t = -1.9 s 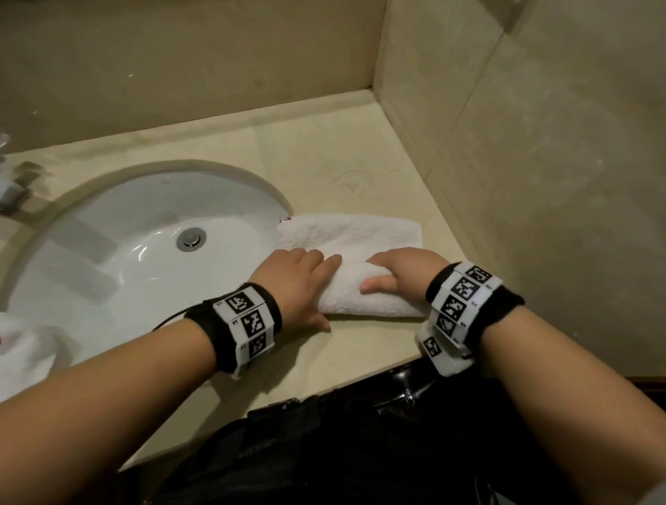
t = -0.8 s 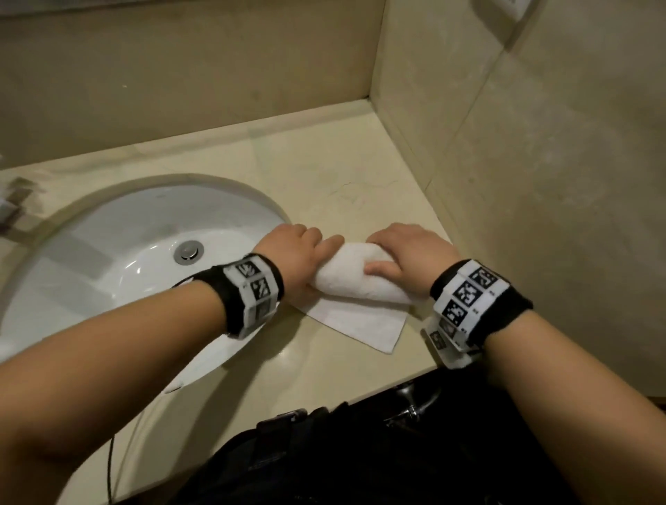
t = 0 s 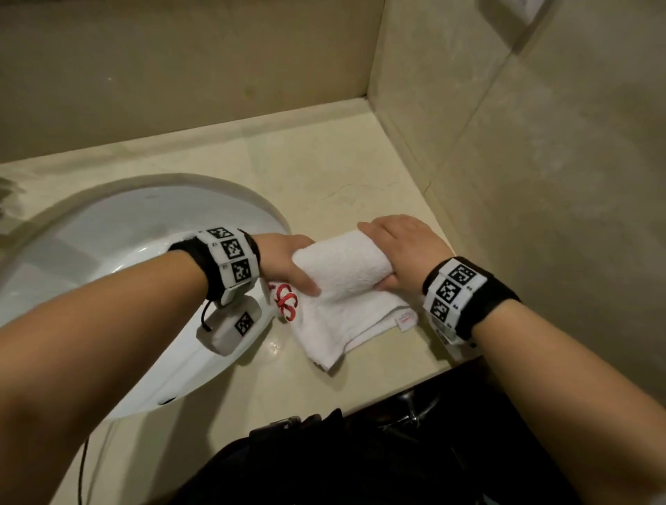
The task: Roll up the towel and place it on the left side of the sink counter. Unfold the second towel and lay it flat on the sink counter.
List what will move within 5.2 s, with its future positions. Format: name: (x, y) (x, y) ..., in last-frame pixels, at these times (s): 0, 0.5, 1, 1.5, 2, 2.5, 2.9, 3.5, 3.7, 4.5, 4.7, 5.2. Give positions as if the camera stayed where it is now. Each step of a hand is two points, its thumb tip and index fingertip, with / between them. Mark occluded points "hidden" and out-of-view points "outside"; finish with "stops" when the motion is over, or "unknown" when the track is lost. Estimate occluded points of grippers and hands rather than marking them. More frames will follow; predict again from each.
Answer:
white towel with red logo: (341, 281) (341, 283) (335, 269) (339, 260) (102, 262) outside outside outside stops
white towel with red logo: hidden hidden hidden hidden outside outside outside outside (8, 439) outside (8, 146) (370, 244)
left hand: (318, 292)/(321, 261) (304, 304)/(317, 246) (297, 321)/(314, 235) (294, 289)/(298, 230) outside outside outside outside outside outside outside (270, 289)/(285, 301)
right hand: (372, 288)/(363, 225) (371, 289)/(367, 255) (363, 283)/(356, 243) (378, 283)/(365, 234) (147, 293)/(114, 233) outside outside outside outside unknown

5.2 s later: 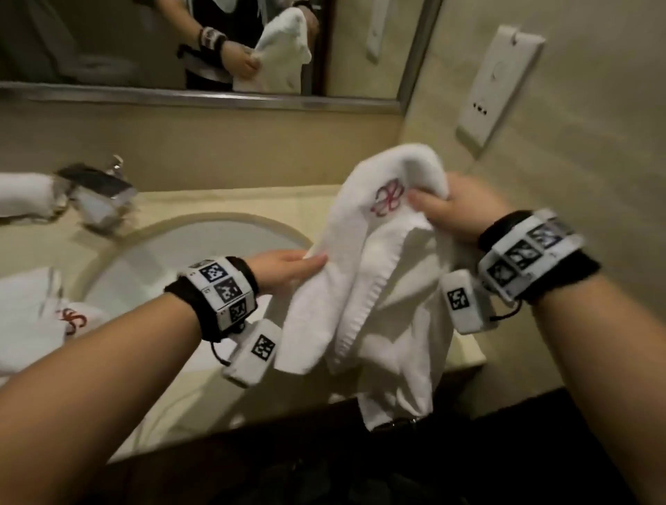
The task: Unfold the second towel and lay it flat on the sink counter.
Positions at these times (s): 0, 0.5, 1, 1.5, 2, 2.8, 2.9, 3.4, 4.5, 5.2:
white towel with red logo: (380, 281) (381, 353) (359, 340) (345, 315) (343, 259) (344, 306) (342, 301) (345, 285) (362, 280) (389, 245)
left hand: (328, 260)/(330, 279) (362, 356)/(346, 321) (322, 258)/(328, 252) (218, 232)/(235, 233) (204, 104)/(213, 103) (239, 184)/(234, 181) (246, 184)/(246, 181) (320, 349)/(327, 344) (346, 320)/(358, 306) (396, 238)/(397, 230)
right hand: (408, 193)/(414, 203) (388, 294)/(381, 278) (377, 276)/(374, 266) (449, 219)/(449, 228) (455, 78)/(448, 73) (375, 180)/(378, 175) (372, 174)/(372, 174) (344, 359)/(351, 346) (356, 355)/(364, 325) (490, 196)/(483, 201)

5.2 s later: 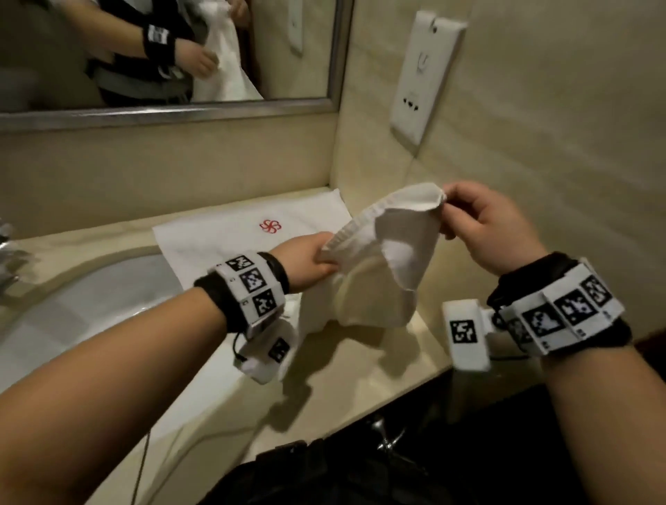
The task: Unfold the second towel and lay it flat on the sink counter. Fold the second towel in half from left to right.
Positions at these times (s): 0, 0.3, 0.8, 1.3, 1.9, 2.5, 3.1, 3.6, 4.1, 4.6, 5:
white towel with red logo: (343, 255) (359, 306) (312, 350) (321, 391) (296, 359) (278, 325) (273, 301) (273, 311) (294, 339) (286, 347) (264, 335)
left hand: (341, 262)/(342, 250) (346, 242)/(350, 234) (216, 386)/(225, 389) outside (173, 478)/(183, 473) (175, 286)/(169, 290) (157, 268)/(160, 270) (157, 263)/(145, 261) (204, 446)/(210, 430) (185, 471)/(209, 449) (221, 407)/(228, 396)
right hand: (431, 208)/(424, 213) (380, 292)/(391, 240) (433, 366)/(407, 341) (435, 437)/(428, 450) (414, 349)/(407, 345) (333, 240)/(333, 236) (335, 226)/(339, 226) (335, 224)/(334, 218) (420, 368)/(424, 365) (404, 366)/(407, 366) (186, 468)/(216, 456)

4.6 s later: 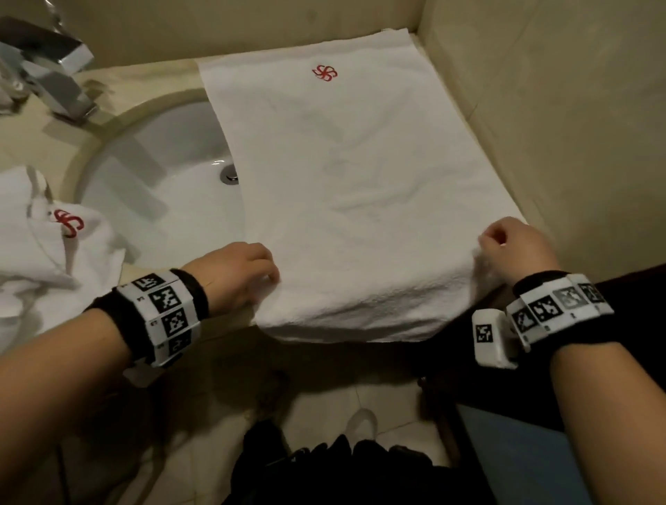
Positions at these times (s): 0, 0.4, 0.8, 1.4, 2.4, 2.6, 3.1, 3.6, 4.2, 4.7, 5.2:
white towel with red logo: (359, 198) (339, 177) (343, 163) (338, 172) (383, 176) (422, 179) (377, 147) (360, 105) (386, 136) stops
left hand: (262, 289)/(281, 277) (294, 242)/(299, 235) (298, 235)/(316, 230) (304, 215)/(290, 221) (360, 170)/(365, 167) (427, 135)/(434, 134) (338, 121)/(349, 115) (272, 17)/(285, 15) (338, 55)/(325, 57) (317, 63)/(311, 64) (323, 41)/(313, 49)
right hand: (483, 237)/(485, 238) (264, 284)/(289, 281) (334, 307)/(341, 277) (396, 306)/(412, 311) (515, 330)/(500, 325) (599, 301)/(582, 294) (401, 139)/(405, 127) (321, 55)/(328, 67) (428, 75)/(436, 80) (423, 69)/(429, 78) (413, 53)/(421, 61)

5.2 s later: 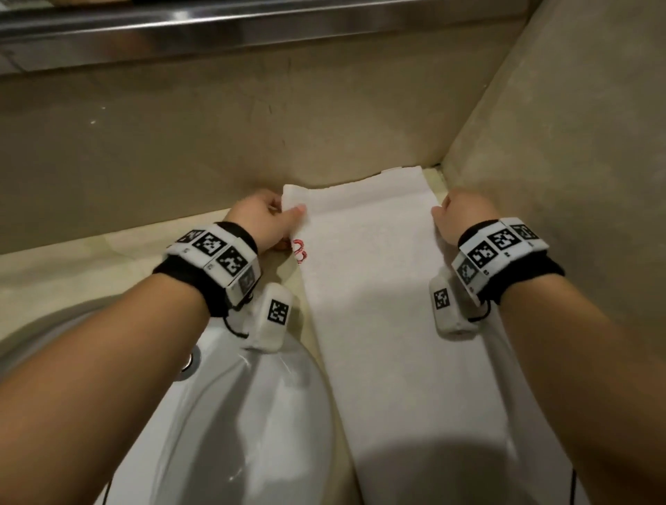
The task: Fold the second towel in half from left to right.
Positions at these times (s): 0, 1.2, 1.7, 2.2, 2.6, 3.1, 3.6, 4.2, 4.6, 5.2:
white towel with red logo: (395, 338) (415, 392) (416, 393) (395, 428) (400, 442) (412, 470) (415, 498) (426, 504) outside (432, 497)
left hand: (303, 205)/(289, 210) (346, 322)/(342, 313) (364, 381)/(355, 385) (335, 405)/(334, 390) (345, 489)/(343, 479) outside outside outside outside outside
right hand: (437, 205)/(447, 210) (516, 385)/(498, 364) (515, 369)/(513, 361) (481, 439)/(490, 454) outside/(492, 500) outside outside outside outside outside

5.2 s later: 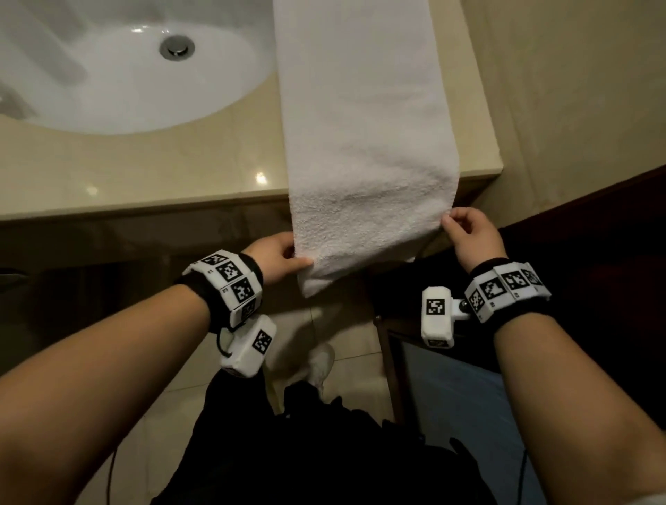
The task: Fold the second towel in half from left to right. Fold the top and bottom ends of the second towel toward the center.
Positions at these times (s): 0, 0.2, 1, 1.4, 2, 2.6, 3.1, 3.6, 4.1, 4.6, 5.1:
white towel with red logo: (366, 120) (364, 96) (342, 8) (347, 12) outside outside outside outside outside (369, 11) (340, 4)
left hand: (311, 260)/(307, 243) (299, 248)/(293, 244) outside outside outside outside outside outside (339, 76)/(353, 64) (352, 163)/(359, 153) (281, 138)/(270, 146)
right hand: (443, 216)/(444, 215) (453, 207)/(451, 204) outside outside outside outside outside outside outside (369, 187)/(375, 154) (410, 146)/(410, 147)

